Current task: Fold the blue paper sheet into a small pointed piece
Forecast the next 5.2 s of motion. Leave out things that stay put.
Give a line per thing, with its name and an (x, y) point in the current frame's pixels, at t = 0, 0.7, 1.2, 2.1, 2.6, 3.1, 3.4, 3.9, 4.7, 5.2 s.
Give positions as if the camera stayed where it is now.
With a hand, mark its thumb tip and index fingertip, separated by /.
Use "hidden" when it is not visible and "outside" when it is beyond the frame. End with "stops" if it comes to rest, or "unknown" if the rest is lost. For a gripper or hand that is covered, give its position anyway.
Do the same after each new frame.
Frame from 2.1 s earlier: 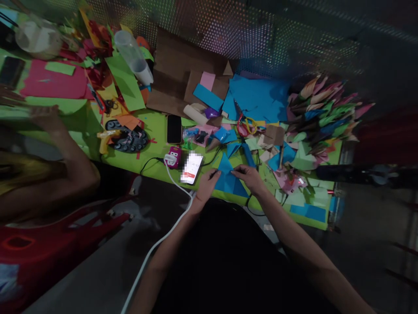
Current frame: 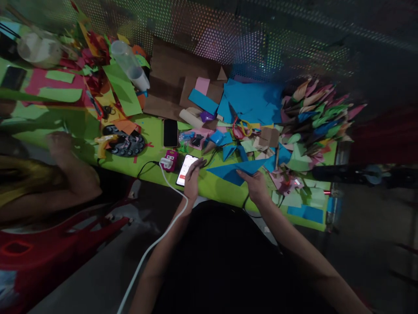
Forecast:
left hand: (200, 166)/(204, 160) (224, 172)/(226, 173) (222, 173)/(225, 174) (223, 172)/(227, 167) stops
right hand: (236, 171)/(236, 168) (231, 172)/(234, 173) (229, 173)/(232, 172) (230, 168)/(230, 166) (230, 169)/(230, 168) (230, 168)/(231, 170) (229, 169)/(231, 173) (229, 168)/(229, 171) (228, 168)/(229, 174) (226, 170)/(228, 176)

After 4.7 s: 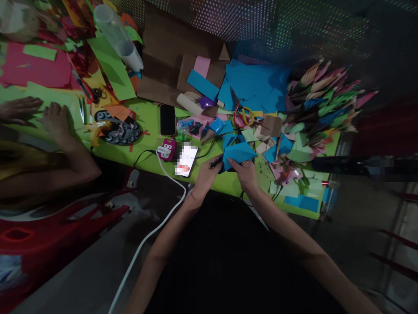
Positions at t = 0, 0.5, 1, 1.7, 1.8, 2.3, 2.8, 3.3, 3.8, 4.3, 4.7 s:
folded blue paper sheet: (236, 154) (235, 155) (235, 157) (232, 164) (232, 165) (235, 166) (233, 167) (233, 168) (233, 168) (233, 168) (235, 172)
left hand: (222, 163)/(225, 155) (222, 163)/(224, 156) (221, 163)/(222, 157) (220, 168)/(228, 163) (219, 167)/(224, 162) (219, 167)/(214, 160) (213, 165)/(212, 162) (219, 165)/(219, 163) (221, 164)/(223, 161) (222, 163)/(225, 164) (224, 166)/(227, 166)
right hand: (227, 158)/(228, 163) (225, 160)/(227, 166) (225, 161)/(226, 164) (226, 162)/(230, 162) (229, 161)/(232, 161) (236, 159)/(239, 158) (235, 161)/(238, 160) (234, 162)/(237, 163) (234, 163)/(238, 162) (232, 163)/(235, 163) (229, 164)/(230, 165)

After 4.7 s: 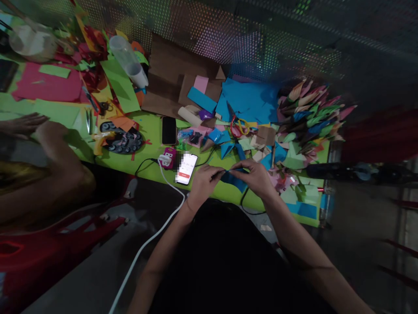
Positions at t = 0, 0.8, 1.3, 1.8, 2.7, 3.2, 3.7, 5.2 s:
left hand: (223, 173)/(226, 173) (211, 165)/(215, 166) (216, 170)/(219, 170) (223, 173)/(226, 174) (227, 169)/(229, 172) (226, 167)/(228, 167) (227, 168)/(229, 169) (226, 172)/(224, 170)
right hand: (228, 170)/(229, 171) (234, 166)/(235, 167) (231, 167)/(232, 169) (228, 170)/(228, 170) (242, 168)/(233, 169) (236, 169)/(229, 167) (236, 171)/(227, 170) (246, 172)/(245, 168)

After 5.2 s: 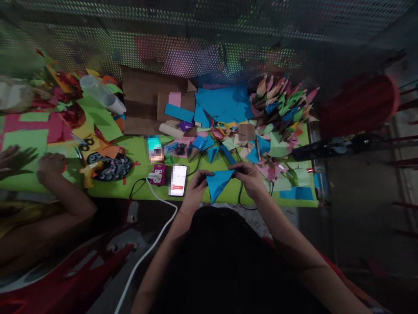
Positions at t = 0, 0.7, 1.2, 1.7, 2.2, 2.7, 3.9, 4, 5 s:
folded blue paper sheet: (217, 182) (224, 187) (223, 189) (229, 187) (231, 185) (232, 185) (229, 182) (228, 183) (226, 187)
left hand: (211, 178)/(211, 175) (215, 183)/(216, 181) (216, 184)/(216, 184) (219, 185)/(221, 183) (221, 181)/(221, 182) (221, 181)/(222, 181) (221, 182)/(220, 176) stops
right hand: (231, 173)/(229, 169) (235, 177)/(233, 171) (231, 176)/(232, 175) (235, 172)/(236, 173) (238, 168)/(239, 172) (242, 166)/(245, 173) (233, 175)/(236, 174) (232, 175)/(236, 174) (227, 175)/(232, 175)

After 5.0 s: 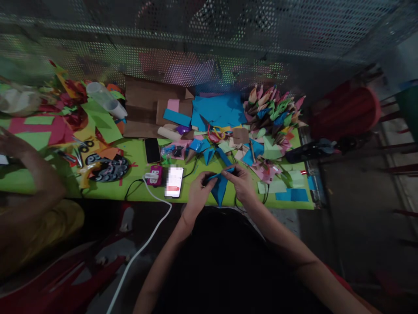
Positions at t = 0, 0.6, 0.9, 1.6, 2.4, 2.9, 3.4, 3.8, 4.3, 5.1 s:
folded blue paper sheet: (220, 184) (215, 177) (216, 180) (219, 188) (215, 181) (212, 178) (211, 174) (214, 173) (215, 175) (209, 170)
left hand: (216, 178)/(214, 176) (215, 178)/(213, 180) (213, 181)/(212, 185) (216, 187)/(212, 192) (210, 182)/(206, 182) (210, 175)/(210, 176) (208, 173)/(211, 177) (212, 175)/(213, 176) (212, 177)/(214, 179) (209, 179)/(208, 187)
right hand: (220, 171)/(225, 172) (224, 173)/(229, 173) (219, 177)/(220, 175) (218, 178)/(214, 177) (214, 175)/(220, 177) (215, 172)/(220, 173) (217, 171)/(221, 175) (215, 171)/(218, 172) (210, 163)/(213, 166) (212, 169)/(219, 171)

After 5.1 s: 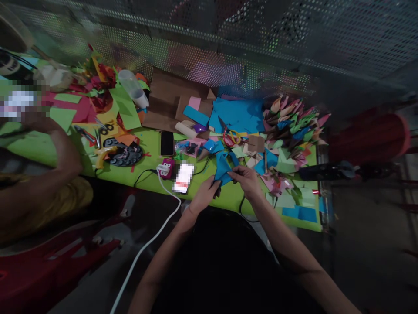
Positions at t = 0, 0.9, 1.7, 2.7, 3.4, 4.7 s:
left hand: (221, 180)/(218, 188) (221, 173)/(216, 176) (219, 171)/(222, 171) (222, 177)/(218, 180) (215, 173)/(214, 175) (219, 173)/(216, 172)
right hand: (227, 171)/(232, 174) (227, 176)/(225, 169) (225, 170)/(227, 169) (220, 164)/(221, 167) (224, 175)/(227, 176) (231, 174)/(228, 170)

